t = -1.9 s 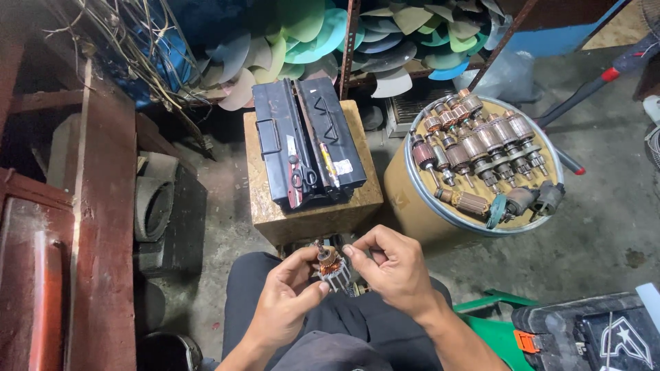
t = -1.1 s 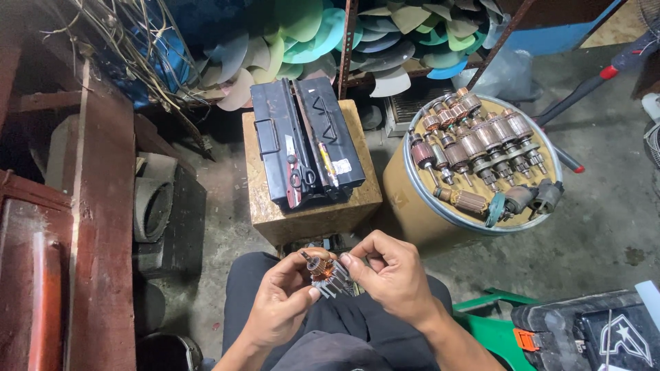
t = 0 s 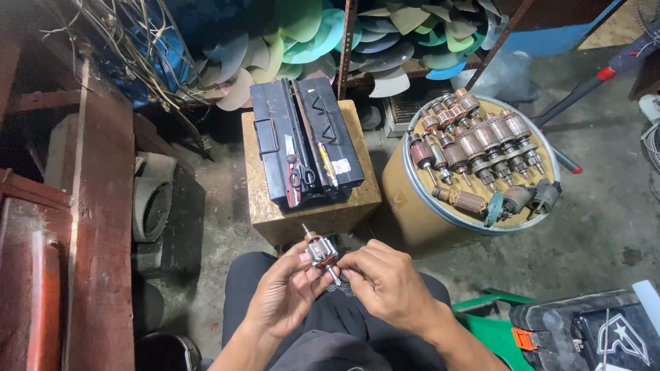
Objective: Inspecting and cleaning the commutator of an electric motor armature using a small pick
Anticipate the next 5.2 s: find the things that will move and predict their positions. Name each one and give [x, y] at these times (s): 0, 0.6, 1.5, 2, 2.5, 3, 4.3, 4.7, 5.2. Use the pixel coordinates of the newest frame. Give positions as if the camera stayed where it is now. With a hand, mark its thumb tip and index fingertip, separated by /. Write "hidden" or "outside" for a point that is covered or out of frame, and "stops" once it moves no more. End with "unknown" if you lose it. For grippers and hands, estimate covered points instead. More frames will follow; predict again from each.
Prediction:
small motor armature with copper windings and white slot insulation: [321, 253] [319, 260] [323, 267] [325, 260] [330, 268] [327, 273] [312, 248] [317, 249] [318, 259]
left hand: [311, 255]/[319, 240] [318, 256]/[311, 253] [326, 269]/[323, 253] [330, 268]/[325, 237] [323, 285]/[321, 256] [318, 286]/[324, 260] [299, 255]/[312, 233] [305, 249]/[311, 233] [318, 256]/[312, 252]
right hand: [348, 269]/[343, 271] [339, 264]/[336, 261] [335, 257]/[341, 257] [341, 247]/[349, 242] [348, 253]/[363, 264] [345, 255]/[360, 267] [344, 272]/[336, 266] [341, 269]/[336, 269] [335, 262]/[331, 256]

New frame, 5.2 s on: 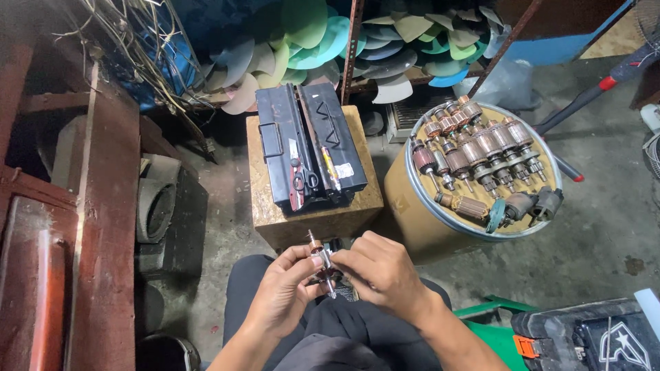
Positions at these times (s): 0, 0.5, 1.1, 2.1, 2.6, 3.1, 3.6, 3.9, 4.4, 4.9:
small motor armature with copper windings and white slot insulation: [321, 262] [324, 262] [327, 264] [334, 274] [330, 276] [320, 272] [318, 253] [320, 251] [321, 258] [323, 261]
left hand: [321, 259]/[315, 254] [324, 258]/[317, 253] [329, 270]/[326, 250] [327, 289]/[333, 260] [321, 290]/[329, 263] [308, 282]/[316, 257] [305, 262]/[323, 236] [308, 256]/[315, 236] [318, 256]/[312, 251] [322, 260]/[316, 253]
right hand: [339, 264]/[334, 259] [345, 261]/[340, 258] [340, 256]/[341, 256] [355, 257]/[362, 263] [351, 258]/[359, 266] [346, 265]/[347, 265] [349, 270]/[339, 263] [349, 277]/[339, 273] [343, 274]/[335, 267] [348, 262]/[339, 258]

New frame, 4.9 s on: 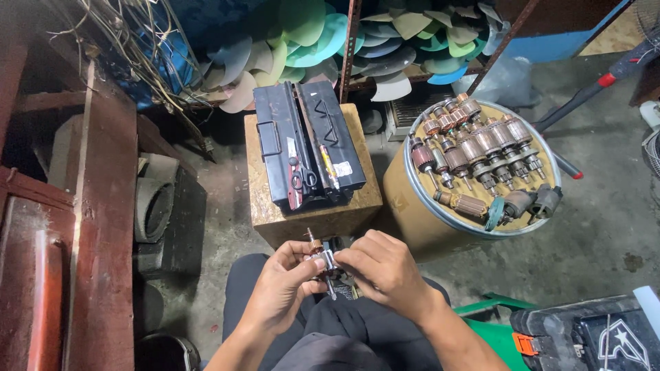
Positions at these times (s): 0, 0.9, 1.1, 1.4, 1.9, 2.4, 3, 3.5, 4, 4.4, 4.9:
small motor armature with copper windings and white slot insulation: [322, 261] [328, 268] [327, 265] [330, 266] [329, 274] [327, 275] [313, 258] [316, 251] [320, 260] [322, 263] [327, 266]
left hand: [321, 259]/[315, 253] [328, 273]/[327, 255] [330, 276]/[326, 245] [330, 278]/[329, 243] [322, 289]/[326, 261] [320, 291]/[324, 264] [303, 267]/[316, 237] [304, 258]/[313, 238] [317, 259]/[316, 250] [322, 262]/[317, 255] [329, 275]/[325, 247]
right hand: [346, 262]/[338, 258] [338, 256]/[342, 255] [343, 253]/[348, 250] [347, 253]/[356, 253] [350, 256]/[363, 266] [350, 257]/[364, 268] [347, 270]/[337, 259] [344, 275]/[336, 269] [343, 271]/[335, 265] [343, 260]/[336, 256] [344, 251]/[349, 249]

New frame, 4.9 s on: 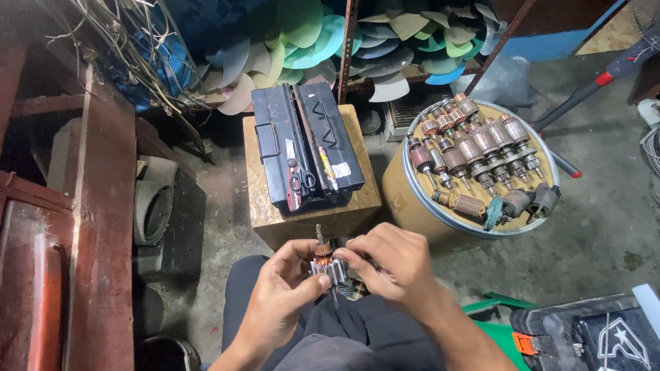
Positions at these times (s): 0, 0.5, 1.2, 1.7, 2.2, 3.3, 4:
small motor armature with copper windings and white slot insulation: [327, 268] [329, 271] [326, 276] [313, 259] [318, 252] [324, 265] [329, 271]
left hand: [329, 276]/[324, 249] [323, 288]/[324, 258] [319, 293]/[324, 263] [303, 269]/[315, 240] [305, 260]/[315, 238] [325, 263]/[317, 262] [328, 274]/[328, 259]
right hand: [343, 252]/[348, 251] [349, 255]/[363, 266] [348, 257]/[364, 273] [347, 272]/[341, 260] [344, 276]/[338, 270] [340, 261]/[341, 257] [338, 254]/[345, 256]

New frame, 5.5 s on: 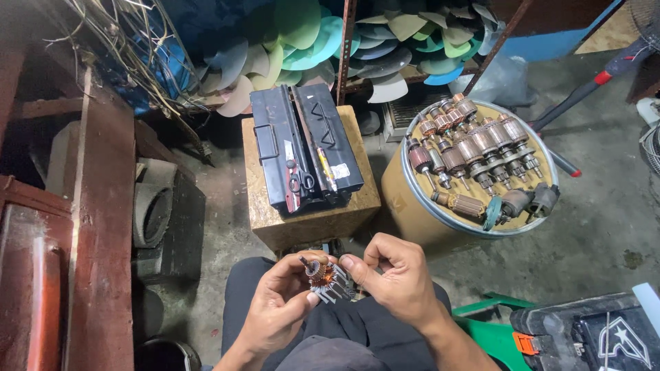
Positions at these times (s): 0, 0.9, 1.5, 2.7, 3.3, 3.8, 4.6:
small motor armature with copper windings and white slot insulation: [324, 277] [315, 253] [323, 265] [329, 270] [325, 277] [313, 265] [319, 256]
left hand: [317, 293]/[319, 264] [303, 265]/[309, 241] [321, 265]/[319, 258] [325, 287]/[326, 256] [318, 295]/[319, 266] [303, 276]/[313, 245] [311, 255]/[316, 242]
right hand: [347, 258]/[375, 275] [346, 278]/[369, 294] [335, 270]/[350, 271] [348, 254]/[357, 259] [350, 258]/[359, 268] [349, 271]/[343, 262] [341, 281]/[336, 268]

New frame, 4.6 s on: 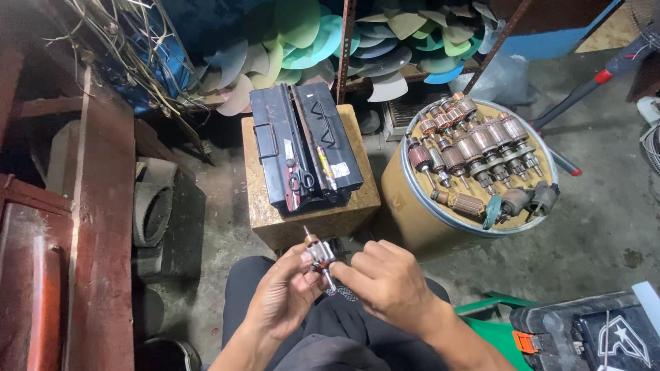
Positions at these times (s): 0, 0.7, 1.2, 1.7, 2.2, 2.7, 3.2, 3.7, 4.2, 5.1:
small motor armature with copper windings and white slot insulation: [319, 255] [323, 265] [327, 268] [330, 273] [332, 277] [326, 279] [316, 271] [311, 256] [320, 255] [326, 266]
left hand: [310, 254]/[315, 241] [323, 265]/[315, 259] [327, 275]/[325, 255] [332, 281]/[328, 257] [325, 291]/[330, 261] [320, 295]/[324, 267] [305, 282]/[312, 253] [298, 267]/[313, 238] [309, 255]/[315, 241] [324, 268]/[321, 259]
right hand: [340, 279]/[335, 266] [342, 262]/[340, 258] [341, 251]/[346, 252] [346, 251]/[357, 256] [355, 251]/[371, 262] [352, 255]/[369, 268] [349, 265]/[360, 275] [345, 280]/[338, 271] [341, 284]/[335, 273] [340, 257]/[345, 258]

